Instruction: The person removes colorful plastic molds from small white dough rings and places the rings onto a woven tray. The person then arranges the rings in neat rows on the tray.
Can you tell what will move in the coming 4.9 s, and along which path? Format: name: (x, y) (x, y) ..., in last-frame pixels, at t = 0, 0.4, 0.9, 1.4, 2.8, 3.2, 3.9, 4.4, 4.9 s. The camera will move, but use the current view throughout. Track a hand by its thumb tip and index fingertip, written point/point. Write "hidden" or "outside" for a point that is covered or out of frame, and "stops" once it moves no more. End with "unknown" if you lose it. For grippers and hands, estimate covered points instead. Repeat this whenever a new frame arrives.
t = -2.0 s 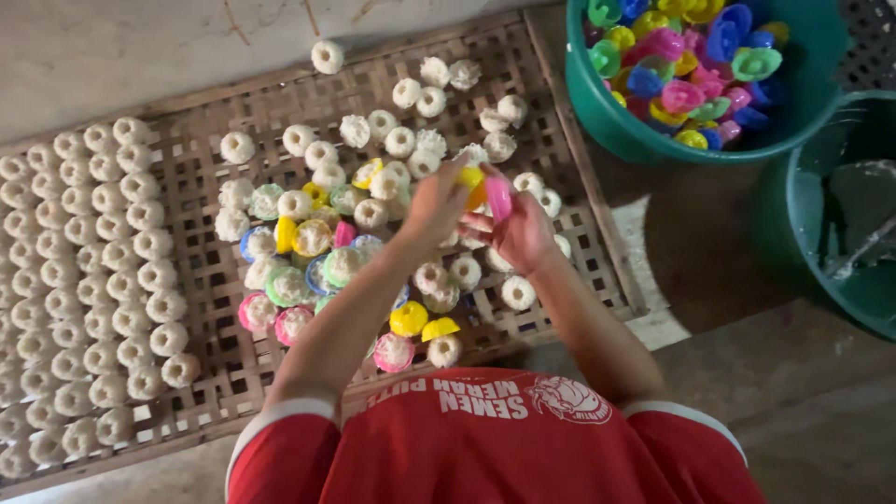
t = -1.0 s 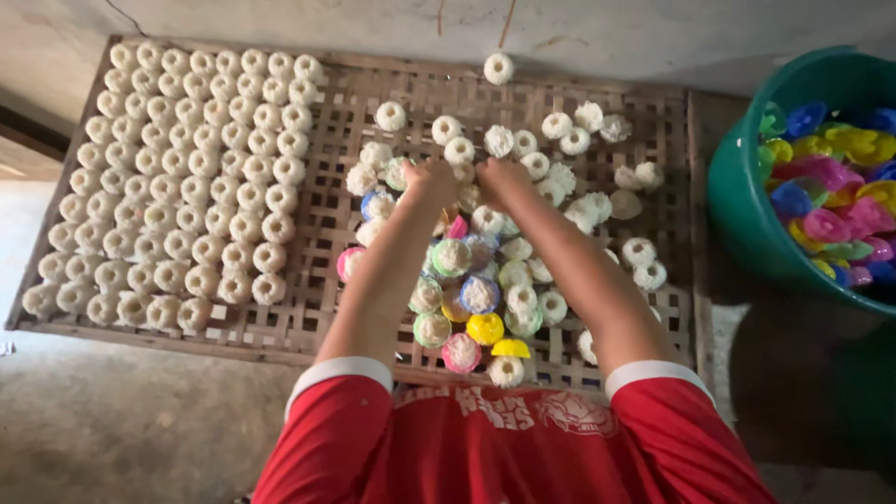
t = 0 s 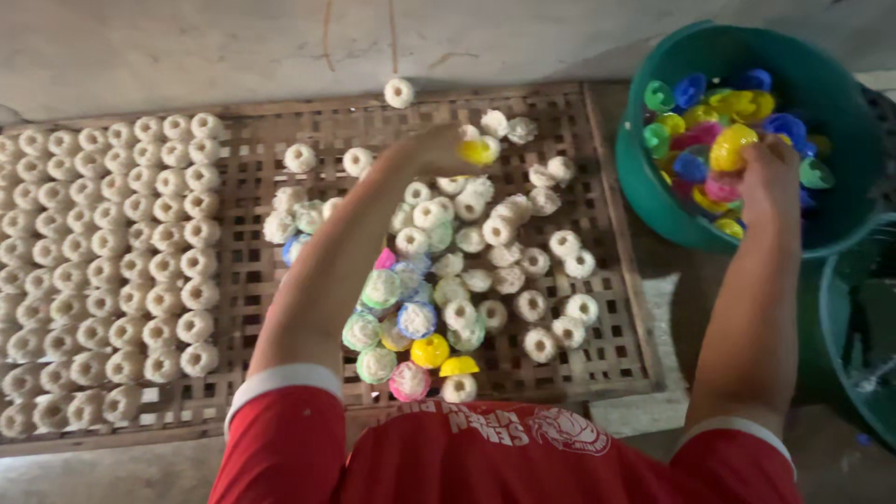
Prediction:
blue plastic mold: (295, 249) (295, 249) hidden hidden (254, 256) (260, 260) (363, 235) hidden hidden
yellow plastic mold: (303, 244) (303, 244) (303, 244) (303, 244) (303, 244) (285, 261) (386, 223) hidden hidden
green plastic mold: (288, 214) (288, 214) (288, 214) (288, 214) (288, 214) (288, 214) (288, 214) (299, 230) (311, 246)
green plastic mold: hidden hidden (380, 221) (380, 221) (380, 221) (380, 221) (380, 221) (380, 221) (404, 234)
left hand: (490, 175)/(469, 144) (666, 183)/(659, 123) (287, 267)/(271, 246) (316, 272)/(302, 245) (290, 268)/(278, 247) (277, 258)/(260, 253) (341, 260)/(329, 232) (323, 241)/(324, 208) (312, 249)/(306, 230)
right hand: (750, 142)/(758, 128) (797, 156)/(791, 148) (415, 230)/(427, 223) (419, 253)/(421, 213) (410, 233)/(412, 226) (304, 257)/(290, 241) (430, 205)/(390, 199) (592, 130)/(573, 126) (409, 231)/(402, 220)

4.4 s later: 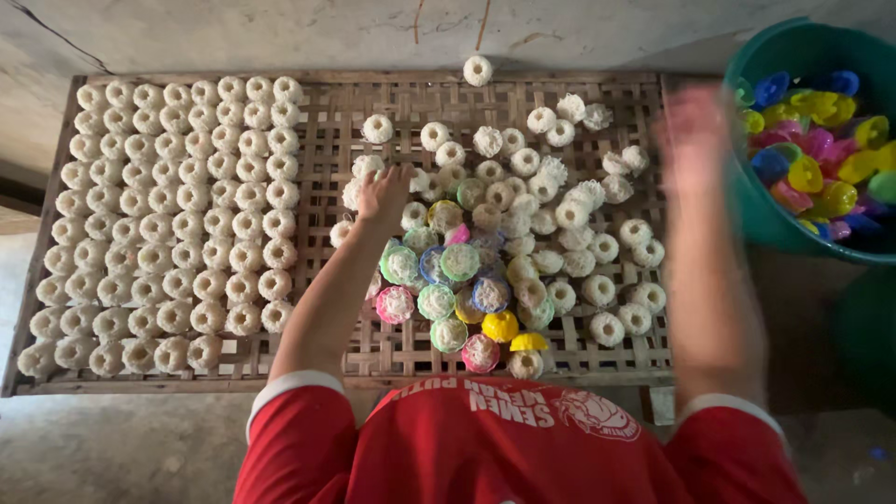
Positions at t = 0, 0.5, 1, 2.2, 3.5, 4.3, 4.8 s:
green plastic mold: (381, 196) (394, 208) (415, 191) hidden hidden hidden hidden
green plastic mold: (470, 193) (481, 207) (501, 180) hidden hidden hidden hidden
yellow plastic mold: (445, 216) (445, 216) (445, 216) (433, 207) (776, 96) hidden hidden
green plastic mold: (400, 265) (400, 265) (400, 265) (400, 265) (400, 265) (383, 290) (336, 264)
blue plastic mold: hidden hidden hidden hidden (437, 240) (417, 233) (455, 142)
left hand: (401, 205)/(407, 171) (392, 211)/(387, 192) (412, 194)/(409, 169) (433, 210)/(422, 206) (441, 193)/(430, 152) (384, 302)/(369, 285) (369, 289)/(341, 268)
right hand: (712, 114)/(687, 109) (489, 205)/(483, 193) (495, 203)/(503, 179) (473, 243)/(477, 229) (780, 109)/(756, 98) (436, 220)/(438, 217) (450, 158)/(467, 125)

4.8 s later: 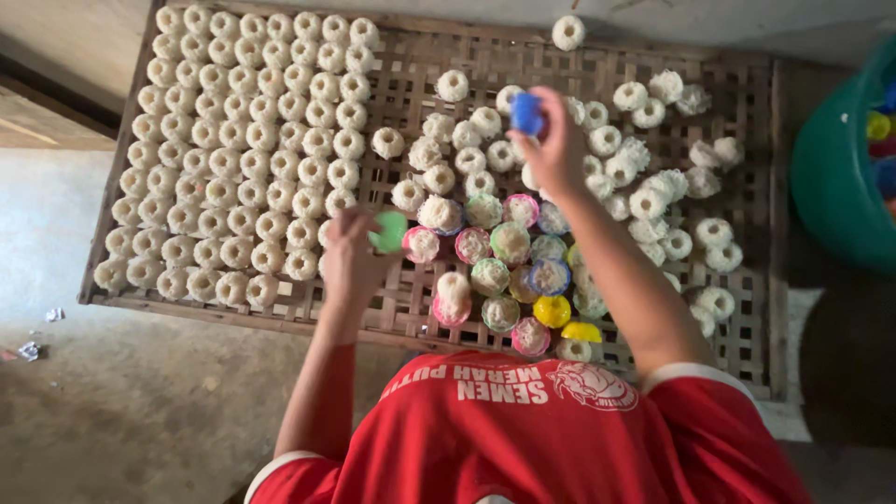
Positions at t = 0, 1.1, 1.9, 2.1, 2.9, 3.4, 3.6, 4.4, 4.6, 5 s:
pink plastic mold: (451, 305) hidden (407, 294) (406, 289) hidden hidden hidden hidden hidden hidden
pink plastic mold: (521, 210) (504, 206) (519, 196) (516, 231) hidden hidden hidden hidden hidden hidden
blue plastic mold: (444, 217) (444, 217) (444, 217) (444, 217) (418, 211) (417, 214) (419, 215) (442, 200) (450, 195) (424, 200)
green plastic mold: (510, 242) (510, 242) (510, 242) (510, 242) (510, 242) (467, 206) (497, 195) (597, 159) outside hidden
green plastic mold: (483, 211) (483, 211) (483, 211) (483, 211) (483, 211) (483, 211) (483, 211) (462, 197) (456, 192) (446, 185)
left hand: (414, 259)/(388, 235) (446, 315)/(456, 280) (410, 302)/(405, 274) (403, 299)/(401, 265) (408, 227)/(419, 204) (419, 219)/(409, 197) (413, 217)/(413, 197) (463, 217)/(453, 186) (472, 212)/(445, 176) (452, 218)/(428, 172)
right hand: (510, 132)/(533, 97) (527, 220)/(507, 198) (528, 190)/(510, 172) (532, 216)/(500, 208) (782, 141)/(795, 127) (476, 217)/(468, 193) (484, 211)/(476, 188) (614, 153)/(597, 142) (816, 108)/(764, 95) (462, 190)/(458, 190)

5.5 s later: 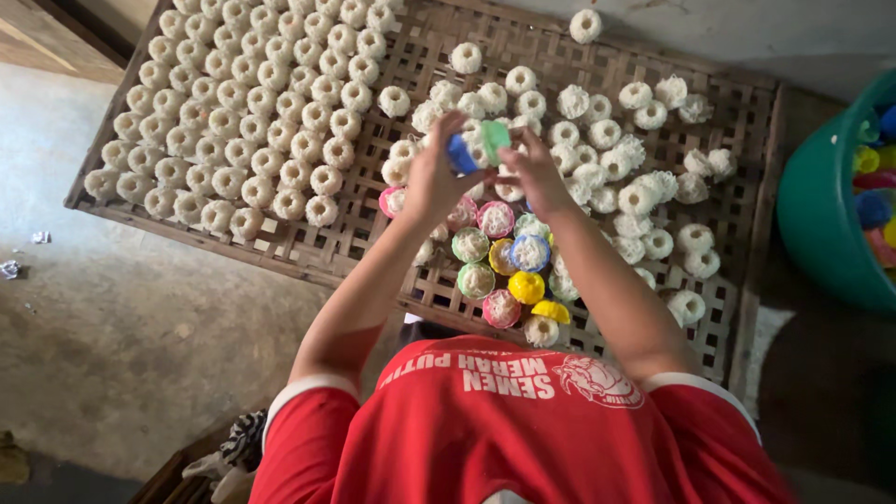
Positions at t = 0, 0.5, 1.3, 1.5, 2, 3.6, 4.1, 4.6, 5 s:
pink plastic mold: (461, 211) (456, 208) (462, 218) (468, 194) (567, 205) hidden hidden hidden hidden
pink plastic mold: (494, 220) (494, 220) (491, 220) (512, 203) (583, 220) hidden hidden hidden hidden
pink plastic mold: (392, 202) (392, 202) (392, 202) (392, 202) (392, 202) (779, 159) hidden hidden hidden
green plastic mold: (470, 245) (470, 245) (470, 245) (470, 245) hidden (798, 187) hidden hidden hidden
blue plastic mold: (529, 253) (529, 253) (529, 253) (529, 253) (529, 253) (529, 253) (529, 253) (554, 228) (584, 307)
yellow plastic mold: (503, 256) (503, 256) (503, 256) (503, 256) (503, 256) (503, 256) (503, 256) (511, 264) (526, 244)
left hand: (494, 182)/(462, 115) (458, 204)/(444, 192) (471, 239)/(455, 207) (467, 223)/(465, 195) (550, 243)/(551, 193) (519, 216)/(539, 173) (515, 263)/(514, 226) (508, 279)/(511, 247) (521, 267)/(528, 235)
right hand: (497, 158)/(500, 135) outside (484, 233)/(495, 220) (506, 227)/(508, 199) (569, 221)/(574, 193) (840, 209)/(797, 171) (600, 232)/(587, 215) (560, 236)/(557, 209) (586, 312)/(569, 272)

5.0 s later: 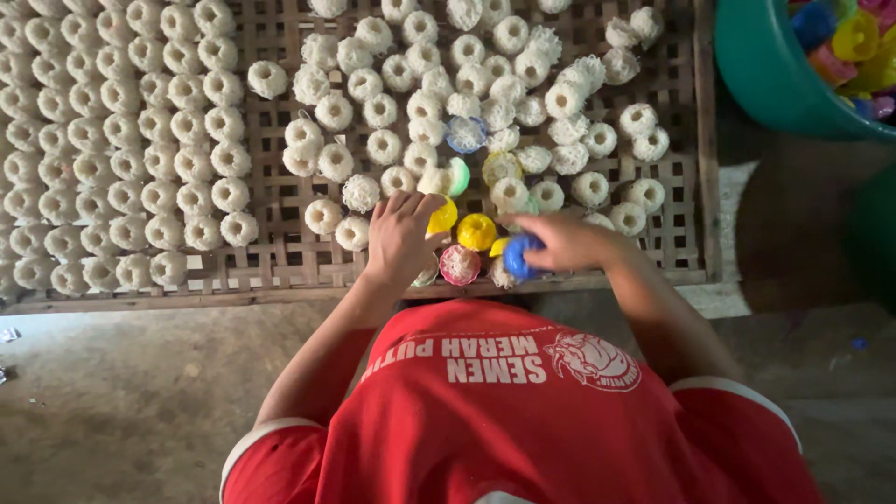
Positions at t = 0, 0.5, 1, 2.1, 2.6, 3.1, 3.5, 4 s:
blue plastic mold: (524, 255) (652, 211) hidden hidden hidden hidden hidden hidden
yellow plastic mold: (441, 216) (606, 121) hidden hidden hidden hidden hidden hidden
yellow plastic mold: (500, 246) (634, 169) hidden hidden hidden hidden hidden hidden
yellow plastic mold: (476, 231) (476, 231) (476, 231) (472, 232) (864, 43) hidden hidden hidden
pink plastic mold: (459, 265) (459, 265) (459, 265) (459, 265) (471, 269) (465, 256) (466, 257) (701, 102)
green plastic mold: (515, 220) (515, 220) (515, 220) (515, 220) (515, 220) (523, 198) (556, 227) (750, 104)
left hand: (446, 238)/(440, 205) (609, 151)/(601, 107) (568, 158)/(573, 114) (456, 258)/(444, 221) (470, 301)/(485, 268) (470, 270)/(464, 243) (471, 264)/(471, 237) (500, 212)/(484, 163)
right hand: (526, 260)/(501, 223) (643, 196)/(651, 155) (690, 125)/(677, 122) (479, 251)/(471, 218) outside (540, 207)/(525, 187) (562, 233)/(544, 208) (811, 99)/(769, 77)

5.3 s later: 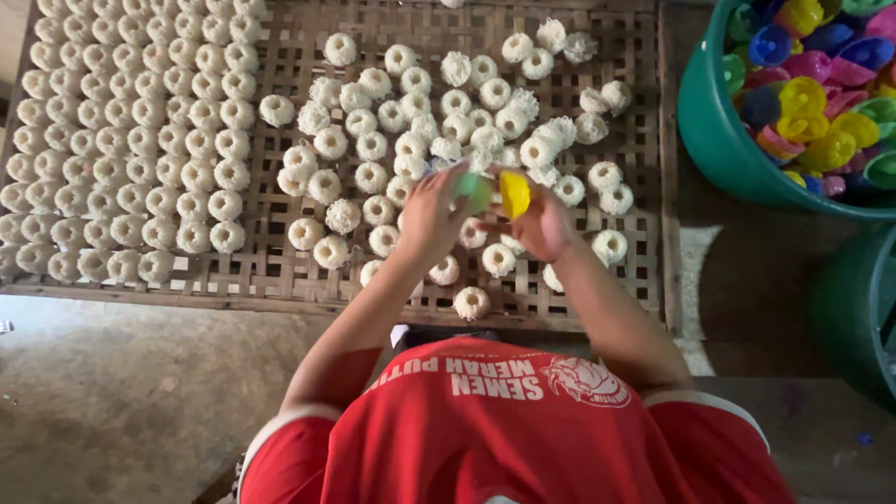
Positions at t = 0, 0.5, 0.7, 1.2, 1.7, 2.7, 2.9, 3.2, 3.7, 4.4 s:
green plastic mold: (473, 192) (882, 46) hidden hidden hidden hidden hidden hidden hidden hidden
yellow plastic mold: (514, 195) outside (858, 86) hidden hidden hidden hidden hidden hidden hidden
blue plastic mold: hidden (455, 170) (455, 170) (479, 168) hidden hidden hidden hidden hidden hidden
white dough ring: hidden hidden hidden hidden (314, 264) (137, 268) (190, 260) hidden hidden hidden
white dough ring: hidden hidden hidden hidden hidden (189, 276) (216, 232) hidden hidden hidden
white dough ring: (276, 111) (276, 111) (276, 111) (276, 111) (276, 111) (276, 111) (276, 111) (276, 111) (277, 109) (183, 287)
white dough ring: hidden hidden hidden hidden hidden hidden hidden hidden (348, 146) (285, 272)
left hand: (471, 202)/(467, 163) (439, 186)/(460, 166) (446, 183)/(452, 159) (481, 175)/(474, 150) (334, 280)/(332, 257) (137, 286)/(137, 271) (183, 251)/(186, 239) (291, 126)/(296, 118) (297, 122)/(288, 114) (217, 298)/(210, 281)
right hand: (520, 192)/(491, 174) outside/(874, 67) (680, 118)/(666, 123) (485, 169)/(477, 152) (703, 79)/(721, 63) (191, 269)/(178, 262) (222, 224)/(211, 216) (353, 157)/(355, 155) (345, 147)/(356, 133) (286, 271)/(287, 257)

